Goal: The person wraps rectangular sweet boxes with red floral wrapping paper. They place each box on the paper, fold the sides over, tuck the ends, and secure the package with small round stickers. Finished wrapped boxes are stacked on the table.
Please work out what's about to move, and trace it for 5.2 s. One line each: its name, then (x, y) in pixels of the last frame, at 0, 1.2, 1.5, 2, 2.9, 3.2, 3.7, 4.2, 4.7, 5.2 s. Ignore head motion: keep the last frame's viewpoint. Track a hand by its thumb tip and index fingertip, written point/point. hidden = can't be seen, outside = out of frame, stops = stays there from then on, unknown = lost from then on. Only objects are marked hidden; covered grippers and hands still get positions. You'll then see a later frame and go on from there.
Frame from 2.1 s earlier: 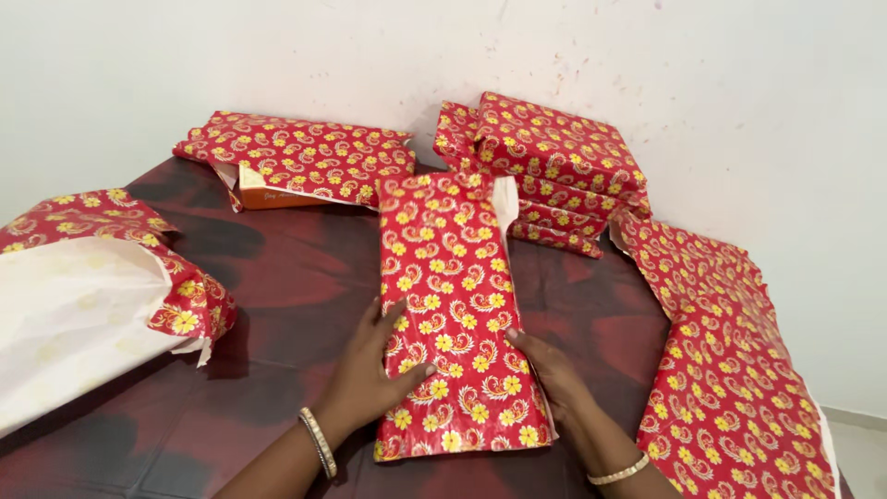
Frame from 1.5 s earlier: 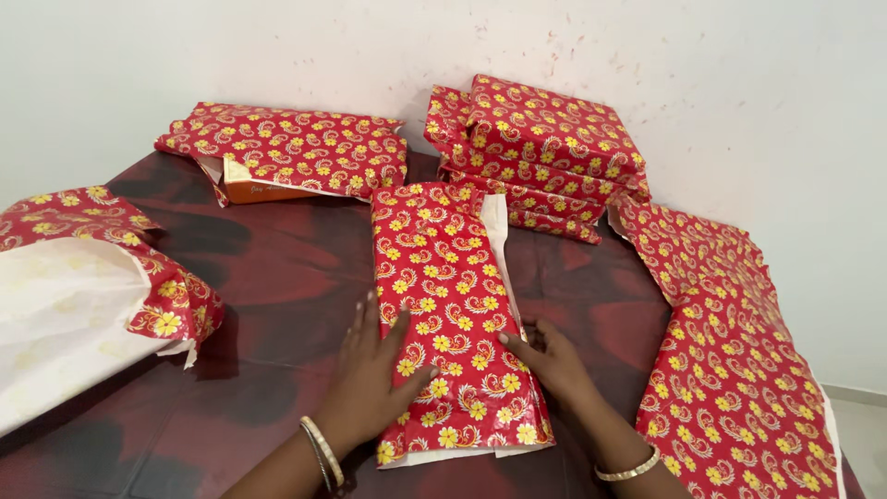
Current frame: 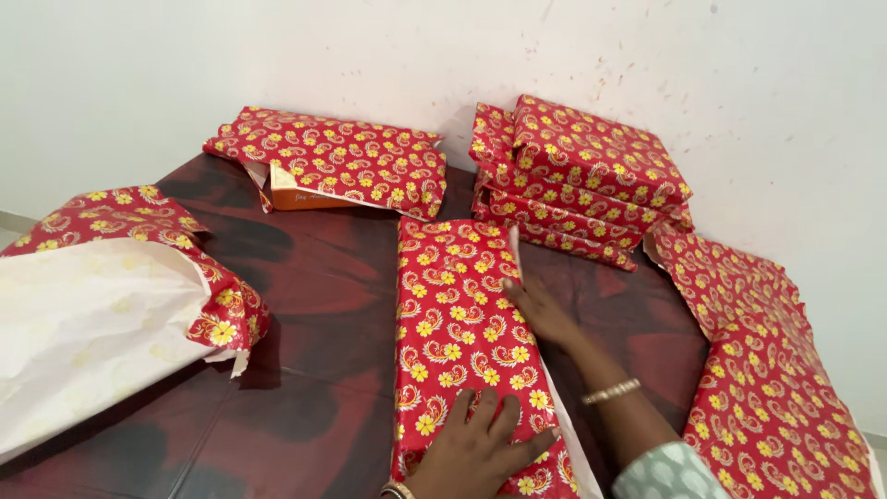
sweet box wrapped in red floral paper: (467, 353) (451, 327) (448, 320) stops
left hand: (527, 483)/(554, 428) (506, 423)/(535, 395) (505, 424)/(530, 400) (494, 465)/(511, 432) (393, 447)/(422, 439) (398, 429)/(418, 420) (409, 439)/(405, 435) (418, 464)/(415, 445) (419, 462)/(420, 439) (435, 438)/(420, 434)
right hand: (508, 284)/(503, 283) (560, 357)/(539, 334) (542, 405)/(530, 364) (515, 413)/(527, 369) (506, 409)/(528, 364) (506, 407)/(528, 362) (504, 405)/(529, 361) (504, 414)/(515, 406) (528, 493)/(513, 424) (526, 444)/(515, 420)

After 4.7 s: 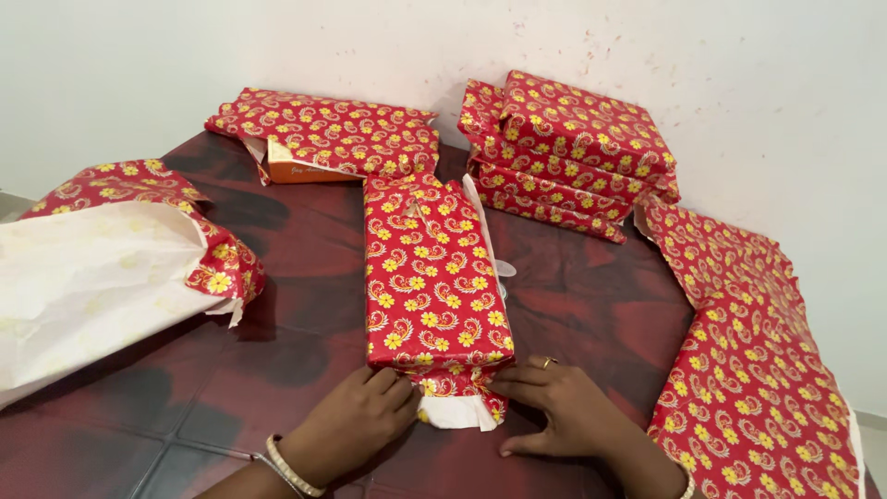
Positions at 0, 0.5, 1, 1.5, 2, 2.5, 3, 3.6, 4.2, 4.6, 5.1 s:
sweet box wrapped in red floral paper: (434, 286) (436, 286) (433, 296) (435, 296) (435, 293) (426, 292) (430, 308) (428, 316) (427, 335) stops
left hand: (403, 421)/(405, 400) (417, 397)/(403, 393) (412, 408)/(418, 384) (414, 381)/(409, 370) (434, 418)/(467, 377) (448, 416)/(474, 367) (461, 403)/(476, 381) (460, 412)/(480, 395) (384, 236)/(349, 219) (383, 229)/(363, 217) (389, 218)/(386, 225)
right hand: (505, 450)/(494, 387) (507, 408)/(497, 385) (510, 419)/(497, 405) (511, 379)/(512, 367) (498, 366)/(510, 360) (503, 251)/(520, 237) (454, 236)/(473, 216) (452, 241)/(467, 216) (455, 239)/(463, 224) (445, 236)/(461, 220) (433, 231)/(452, 240)

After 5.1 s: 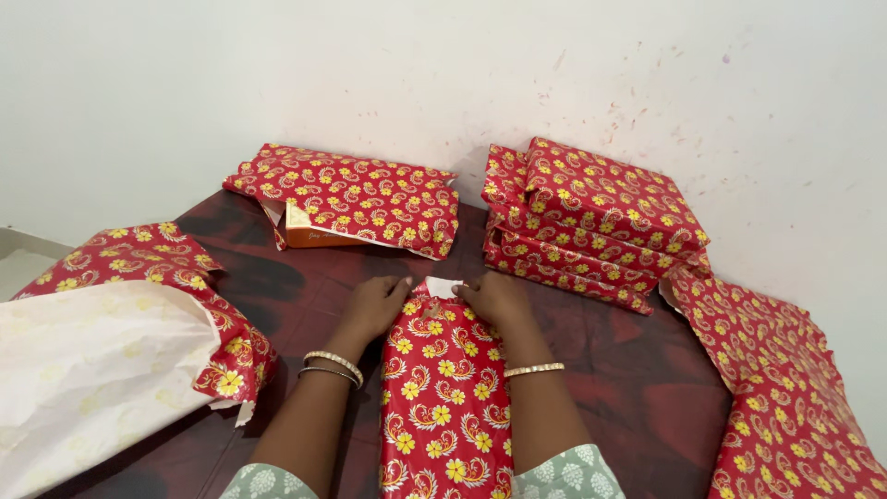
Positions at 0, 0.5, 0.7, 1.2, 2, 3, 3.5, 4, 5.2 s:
sweet box wrapped in red floral paper: (446, 399) (448, 396) (448, 397) (448, 397) (448, 399) (450, 411) (460, 416) (516, 435) (645, 188)
left hand: (410, 279)/(405, 284) (417, 298)/(406, 282) (417, 299)/(408, 287) (421, 294)/(410, 290) (425, 297)/(418, 293) (428, 287)/(436, 279) outside/(377, 410) outside/(392, 407) (557, 197)/(613, 184)
right hand: (453, 290)/(471, 297) (463, 295)/(477, 307) (466, 294)/(474, 303) (479, 287)/(471, 296) (472, 303)/(474, 295) (454, 312)/(445, 300) (461, 312)/(456, 307) (537, 303)/(537, 283) (707, 237)/(681, 234)

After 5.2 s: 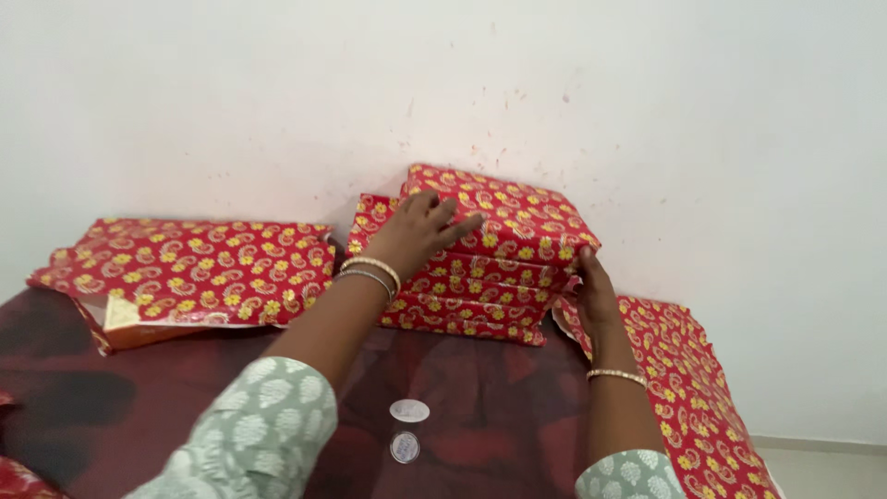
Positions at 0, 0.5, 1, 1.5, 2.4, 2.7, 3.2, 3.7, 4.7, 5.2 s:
sweet box wrapped in red floral paper: (502, 218) (501, 210) (481, 201) stops
torn red floral wrapping paper sheet: (700, 437) (700, 437) (700, 437) outside outside (454, 494) (455, 486) (428, 473) (360, 444) outside
left hand: (431, 235)/(481, 214) (440, 271)/(482, 216) (440, 496)/(458, 425) (400, 493)/(407, 434) (340, 413)/(331, 377) (320, 400)/(323, 373) (295, 391)/(308, 363) (280, 380)/(301, 388) (218, 370)/(235, 380) (190, 358)/(177, 364)
right hand: (587, 253)/(569, 251) (581, 245)/(567, 259) (573, 405)/(612, 358) (653, 437)/(658, 404) (533, 449)/(544, 408) (545, 455)/(565, 401) (601, 415)/(617, 397) (611, 426)/(623, 426) (543, 476)/(560, 482) outside

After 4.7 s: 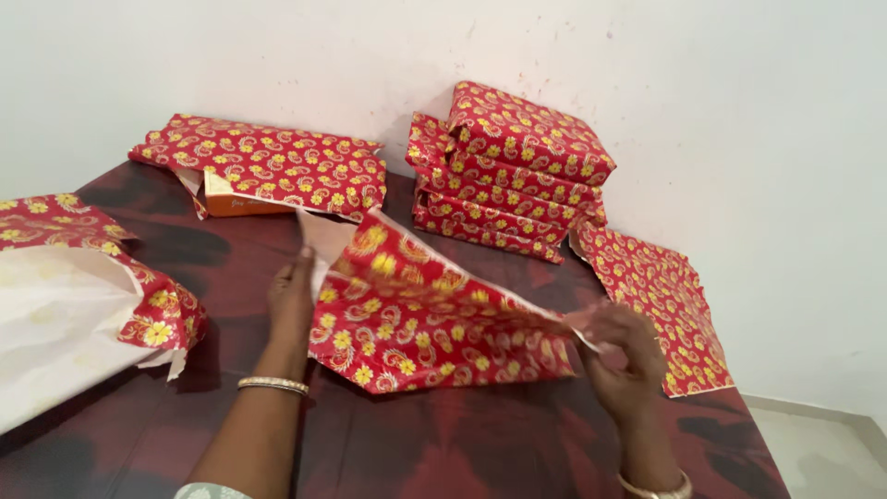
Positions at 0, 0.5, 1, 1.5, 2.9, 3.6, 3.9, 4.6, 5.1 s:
torn red floral wrapping paper sheet: (437, 308) (421, 374) (427, 369) (446, 380) (687, 434) (711, 416) stops
red floral wrapping paper sheet: (658, 298) (658, 298) (658, 298) (658, 298) (658, 298) (658, 298) (632, 253) (523, 234) (490, 173)
left hand: (304, 252)/(314, 264) (276, 242)/(264, 246) (313, 253)/(293, 233) (371, 290)/(371, 257) (344, 269)/(342, 255) (341, 262)/(341, 250) (345, 264)/(344, 254) (358, 265)/(348, 243) (333, 262)/(338, 247)
right hand: (580, 339)/(595, 341) (580, 477)/(538, 438) (532, 431)/(514, 380) (505, 416)/(510, 335) outside/(757, 476) (588, 287)/(603, 278) (615, 281)/(618, 281) (617, 158)/(621, 155) (417, 11)/outside

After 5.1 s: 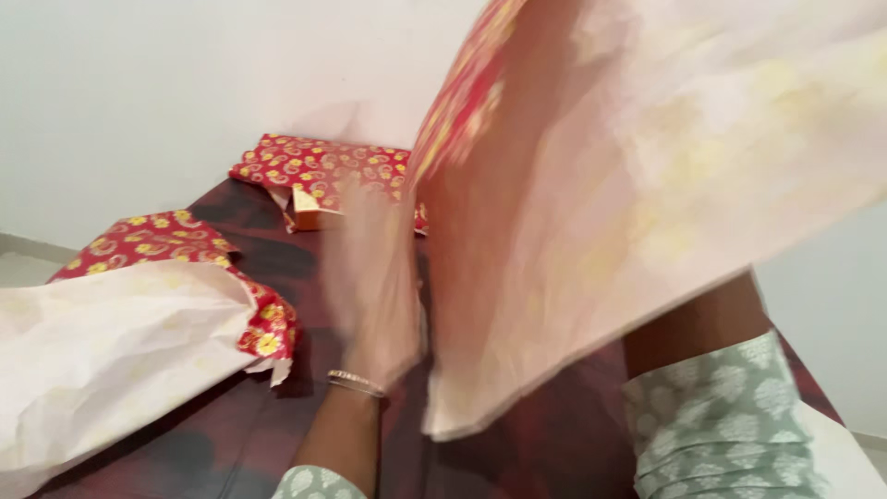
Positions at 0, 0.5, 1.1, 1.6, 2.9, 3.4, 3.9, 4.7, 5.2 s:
red floral wrapping paper sheet: (610, 194) (484, 283) (516, 367) (519, 380) (488, 337) (482, 358) (491, 314) (511, 265) (511, 265)
orange sweet box loosely covered in floral paper: (319, 177) (319, 177) (319, 177) (319, 177) (319, 177) (319, 177) (319, 177) (348, 168) (340, 156)
left hand: (401, 267)/(405, 252) (298, 258)/(349, 228) (340, 267)/(364, 271) (394, 299)/(365, 248) (421, 311)/(411, 280) (419, 309)/(415, 273) (415, 316)/(409, 269) (339, 253)/(318, 244) (342, 252)/(323, 242)
right hand: (528, 36)/(531, 8) (591, 330)/(584, 316) (613, 356)/(600, 321) (603, 361)/(595, 334) (466, 316)/(477, 262) (476, 421)/(449, 341) (480, 264)/(481, 233) (321, 233)/(317, 216) (349, 176)/(337, 162)

